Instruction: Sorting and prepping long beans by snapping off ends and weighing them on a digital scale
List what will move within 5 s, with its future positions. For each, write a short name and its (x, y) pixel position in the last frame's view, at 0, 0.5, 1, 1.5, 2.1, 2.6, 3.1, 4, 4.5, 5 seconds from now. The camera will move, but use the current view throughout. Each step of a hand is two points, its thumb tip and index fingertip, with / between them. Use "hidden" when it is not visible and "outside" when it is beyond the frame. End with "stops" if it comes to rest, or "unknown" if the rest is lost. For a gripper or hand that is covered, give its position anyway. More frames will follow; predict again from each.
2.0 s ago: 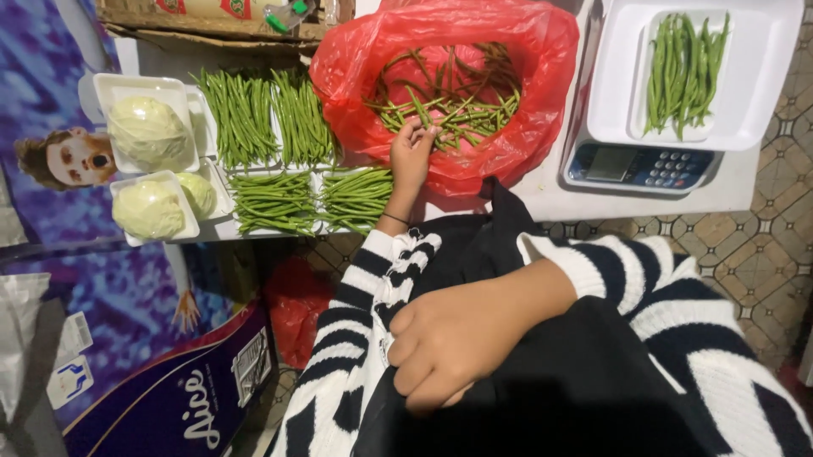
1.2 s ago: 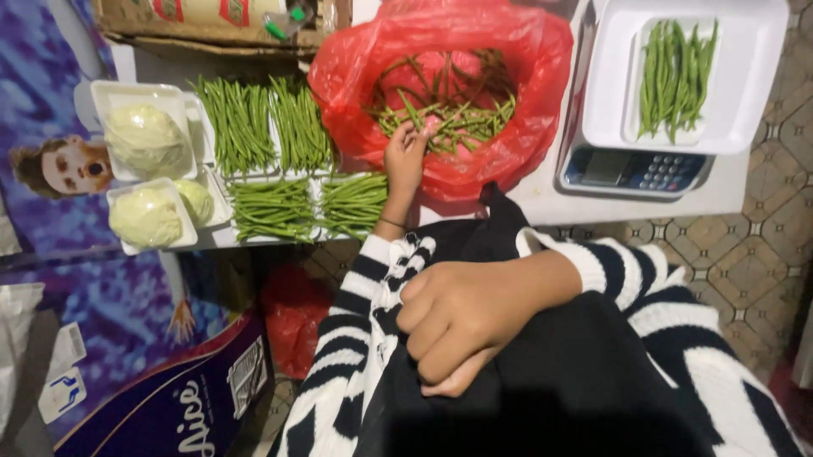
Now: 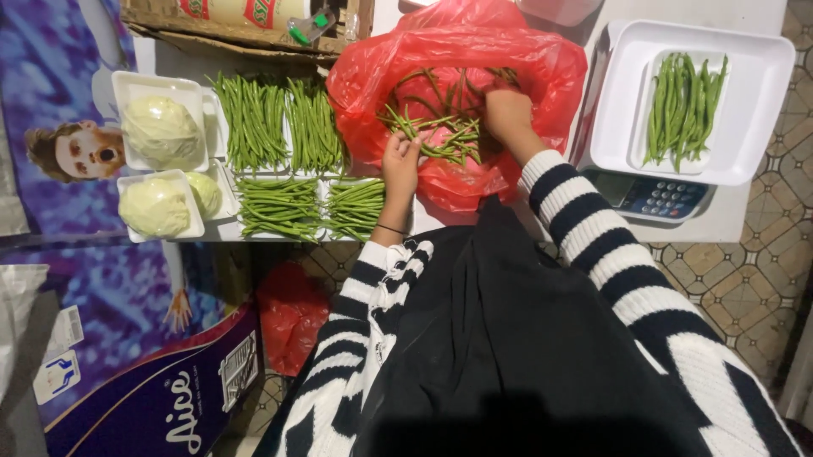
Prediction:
bunch of green beans: (404, 127) (412, 118) (433, 131) (410, 141) (410, 135) (435, 128) (399, 142) (442, 129) (485, 146) (630, 126)
left hand: (418, 138)/(415, 129) (430, 127)/(428, 119) (447, 143)/(442, 135) (429, 146)/(420, 139) (428, 141)/(417, 129) (456, 143)/(450, 126) (411, 145)/(403, 135) (445, 136)/(443, 126) (494, 146)/(485, 136) (636, 124)/(626, 108)
right hand: (487, 106)/(491, 99) (453, 121)/(450, 108) (442, 136)/(436, 124) (456, 104)/(456, 95) (485, 107)/(486, 90) (440, 129)/(451, 110) (427, 111)/(438, 104) (451, 132)/(451, 114) (497, 153)/(497, 129) (643, 143)/(656, 109)

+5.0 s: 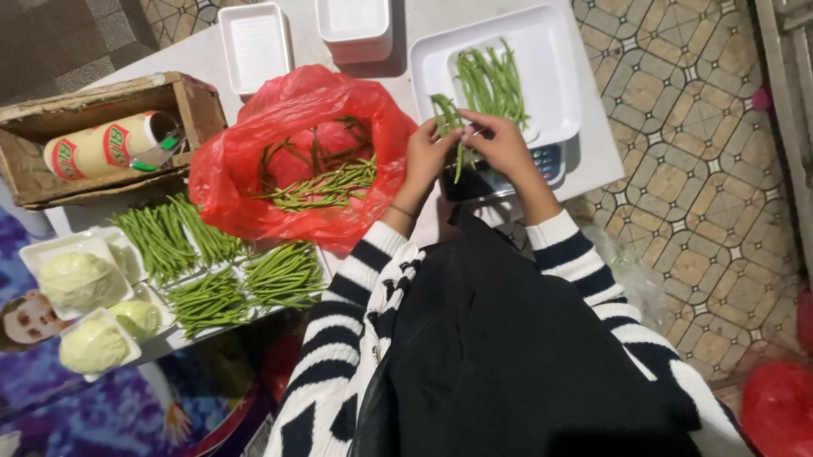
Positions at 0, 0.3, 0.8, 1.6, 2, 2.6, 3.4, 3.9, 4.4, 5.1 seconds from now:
bunch of green beans: (451, 129) (493, 91) (501, 94) (496, 99) (500, 93) (501, 98) hidden hidden hidden hidden
left hand: (460, 125)/(450, 113) (505, 95)/(488, 91) (490, 91)/(474, 84) (480, 88)/(470, 81) (508, 91)/(499, 82) (464, 95)/(476, 97) (462, 91)/(450, 83) (461, 98)/(453, 91) (466, 112)/(454, 99) (352, 191)/(339, 174)
right hand: (462, 141)/(458, 111) (506, 97)/(508, 68) (512, 101)/(508, 70) (507, 94)/(506, 70) (507, 83)/(505, 74) (523, 75)/(522, 68) (536, 82)/(530, 74) (535, 92)/(529, 78) (529, 89)/(524, 81) (487, 131)/(474, 127)

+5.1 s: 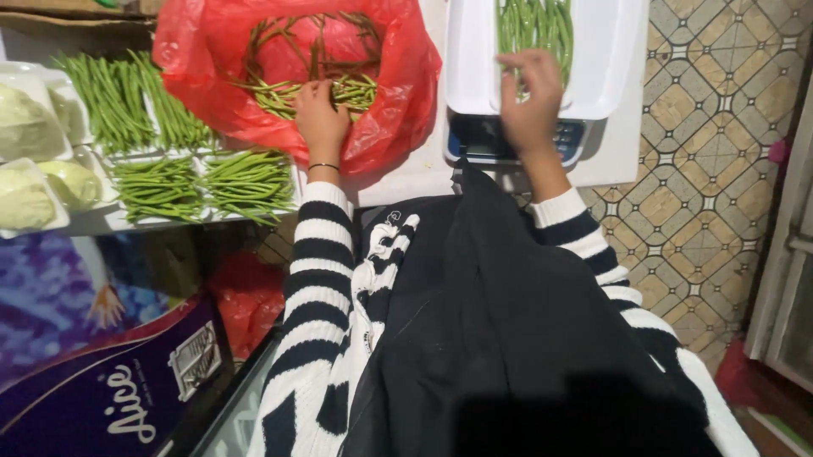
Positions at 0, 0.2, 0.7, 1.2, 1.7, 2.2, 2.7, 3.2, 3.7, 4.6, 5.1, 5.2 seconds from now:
small bunch of green beans: hidden hidden hidden (285, 79) (243, 33) (308, 55) (363, 44) (535, 24) (539, 10) (491, 9) (512, 14) (522, 18)
left hand: (342, 106)/(332, 82) (339, 113)/(332, 88) (320, 108)/(321, 94) (280, 85)/(281, 74) (243, 42)/(244, 31) (311, 72)/(311, 68) (350, 71)/(358, 63) (512, 50)/(511, 42) (526, 29)/(523, 44) (493, 35)/(491, 45) (520, 43)/(519, 48) (533, 51)/(528, 59)
right hand: (510, 70)/(497, 60) (441, 110)/(422, 101) (362, 138)/(350, 132) (337, 108)/(328, 86) (286, 82)/(284, 80) (317, 65)/(317, 48) (360, 64)/(363, 63) (525, 38)/(524, 51) (551, 19)/(553, 26) (550, 54)/(558, 34) (546, 38)/(545, 29) (543, 40)/(540, 34)

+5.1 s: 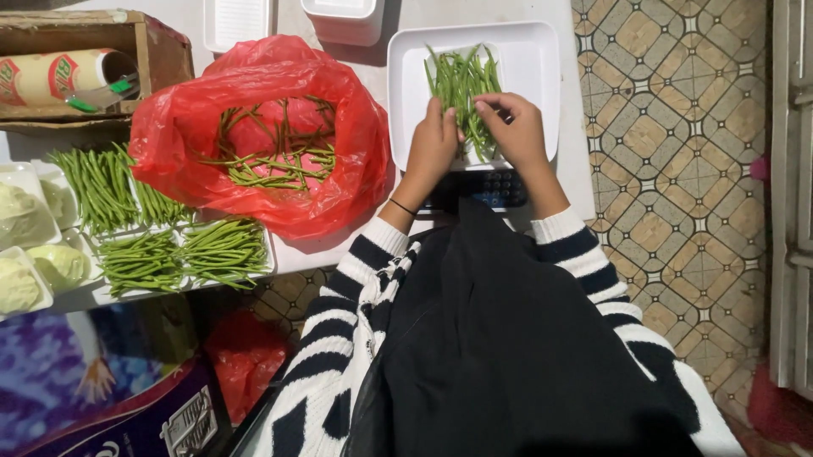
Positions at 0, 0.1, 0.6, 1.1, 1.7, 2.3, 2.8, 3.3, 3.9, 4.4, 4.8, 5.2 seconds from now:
small bunch of green beans: (442, 86) (451, 89) (447, 96) (421, 92) (452, 96) (419, 95) (412, 97) (428, 96) (438, 99) (434, 100) (436, 98) (425, 100)
left hand: (453, 110)/(455, 114) (464, 116)/(464, 122) (453, 122)/(457, 121) (428, 118)/(436, 119) (459, 121)/(467, 128) (428, 119)/(437, 130) (421, 123)/(430, 132) (435, 124)/(446, 130) (437, 127)/(453, 127) (438, 128)/(441, 142) (444, 122)/(437, 141) (434, 125)/(430, 140)
right hand: (476, 104)/(474, 97) (473, 106)/(470, 101) (490, 94)/(487, 97) (488, 116)/(496, 120) (460, 118)/(463, 107) (527, 69)/(522, 66) (500, 65)/(503, 58) (509, 94)/(503, 85) (479, 95)/(480, 95) (466, 115)/(472, 122) (452, 122)/(462, 127) (448, 121)/(464, 118)

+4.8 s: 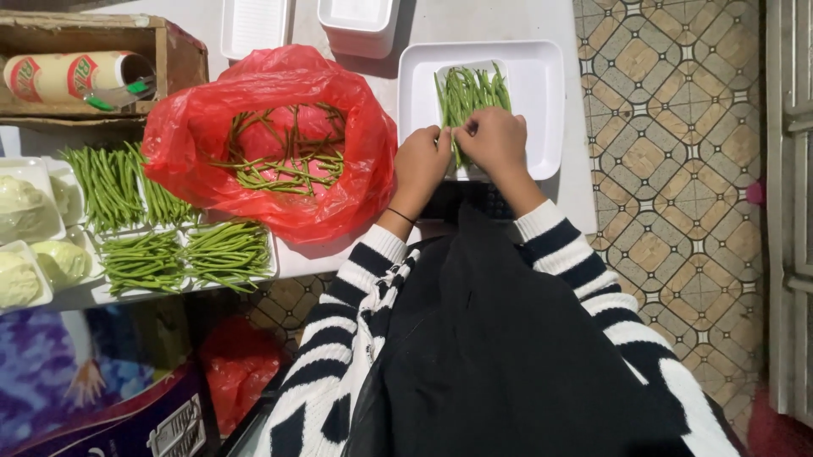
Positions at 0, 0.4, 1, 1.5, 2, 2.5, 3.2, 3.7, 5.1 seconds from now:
left hand: (450, 130)/(443, 148) (440, 132)/(436, 147) (454, 142)/(439, 125) (455, 132)/(444, 113) (449, 134)/(440, 106) (366, 152)/(366, 137) (323, 185)/(312, 165) (322, 183)/(327, 165) (265, 180)/(257, 171)
right hand: (457, 131)/(467, 137) (453, 130)/(469, 128) (464, 129)/(466, 125) (508, 116)/(506, 114) (511, 127)/(512, 115) (512, 125)/(509, 107) (479, 145)/(467, 135) (364, 202)/(355, 197) (283, 194)/(265, 157)

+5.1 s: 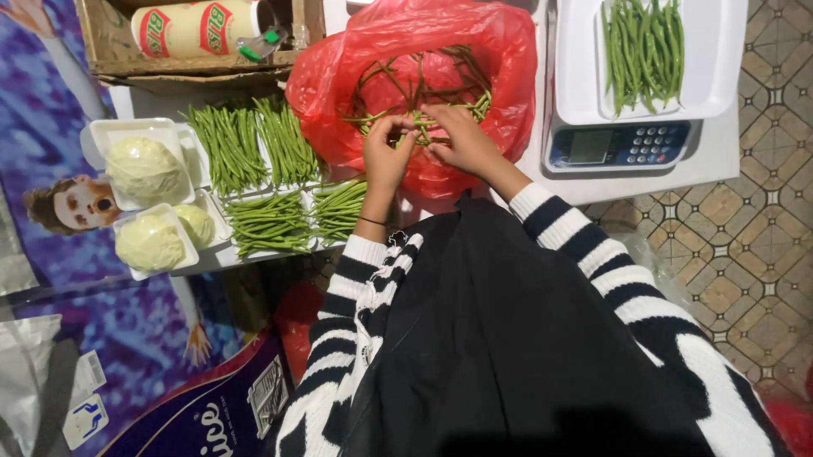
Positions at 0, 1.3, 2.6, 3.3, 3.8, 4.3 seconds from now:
handful of green beans: (409, 127) (380, 119) (399, 127) (406, 126) (409, 103) (386, 85)
few green bean pods: hidden hidden hidden (442, 80) (433, 81) (437, 50)
left hand: (417, 133)/(412, 124) (400, 123)/(392, 108) (403, 117)/(407, 107) (405, 117)/(413, 106) (429, 108)/(422, 90) (399, 86)/(399, 75)
right hand: (432, 148)/(422, 108) (461, 112)/(452, 98) (464, 91)/(473, 44) (453, 85)/(447, 75) (423, 93)/(423, 84) (424, 55)/(423, 40)

